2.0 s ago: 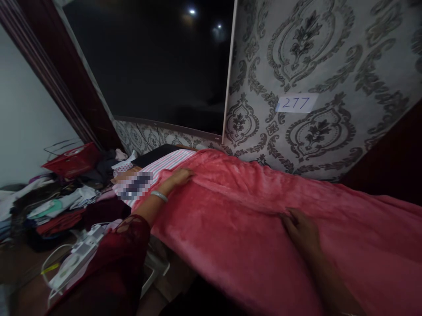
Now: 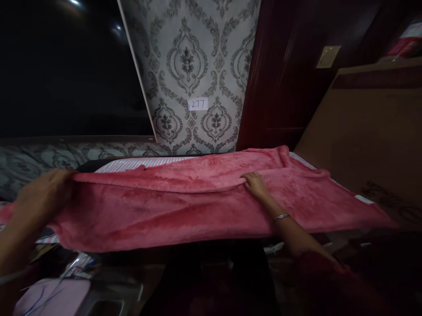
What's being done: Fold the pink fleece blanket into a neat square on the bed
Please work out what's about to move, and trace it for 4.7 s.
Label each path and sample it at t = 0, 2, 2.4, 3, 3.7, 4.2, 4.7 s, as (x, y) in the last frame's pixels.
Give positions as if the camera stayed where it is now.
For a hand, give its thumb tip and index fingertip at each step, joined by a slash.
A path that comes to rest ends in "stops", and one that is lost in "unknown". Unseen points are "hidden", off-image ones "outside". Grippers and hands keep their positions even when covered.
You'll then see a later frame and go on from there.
pink fleece blanket: (221, 198) (233, 182) (221, 180) (223, 184) (221, 186) (220, 186) (218, 184)
left hand: (72, 181)/(82, 176) (149, 159)/(151, 156) (121, 186)/(120, 191) (132, 211)/(124, 208) (104, 207)/(103, 209) (116, 195)/(111, 199) (103, 206)/(100, 209)
right hand: (247, 182)/(240, 178) (248, 159)/(247, 157) (234, 163)/(233, 164) (204, 202)/(198, 196) (200, 194)/(195, 193) (201, 195)/(195, 193) (202, 198)/(198, 198)

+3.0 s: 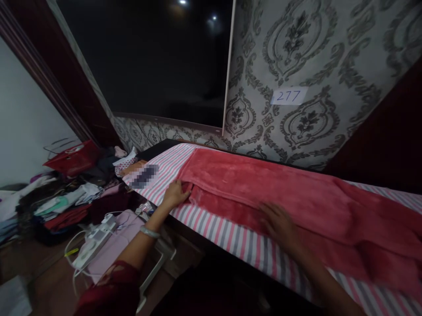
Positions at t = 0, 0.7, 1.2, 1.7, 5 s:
pink fleece blanket: (300, 209) (296, 210) (294, 209) (294, 207) (273, 212)
left hand: (189, 191)/(183, 185) (171, 178)/(169, 178) (181, 172)/(176, 173) (171, 177)/(168, 178) (160, 181)/(154, 181)
right hand: (262, 217)/(256, 206) (258, 205)/(251, 200) (259, 206)/(252, 201) (263, 213)/(255, 209) unknown

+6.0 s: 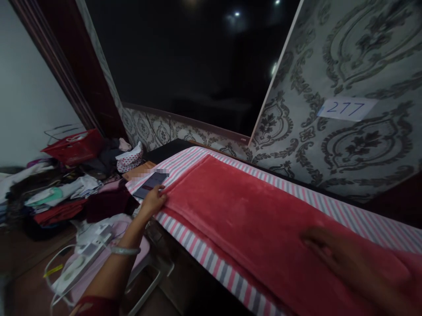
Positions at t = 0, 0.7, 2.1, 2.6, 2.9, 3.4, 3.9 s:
pink fleece blanket: (313, 250) (254, 214) (299, 245) (272, 218) (261, 209) (294, 229) (335, 220)
left hand: (164, 195)/(165, 189) (166, 195)/(164, 197) (217, 187)/(221, 176) (254, 199)/(255, 192) unknown
right hand: (298, 226)/(291, 223) (214, 163)/(216, 165) (272, 185)/(271, 181) outside unknown

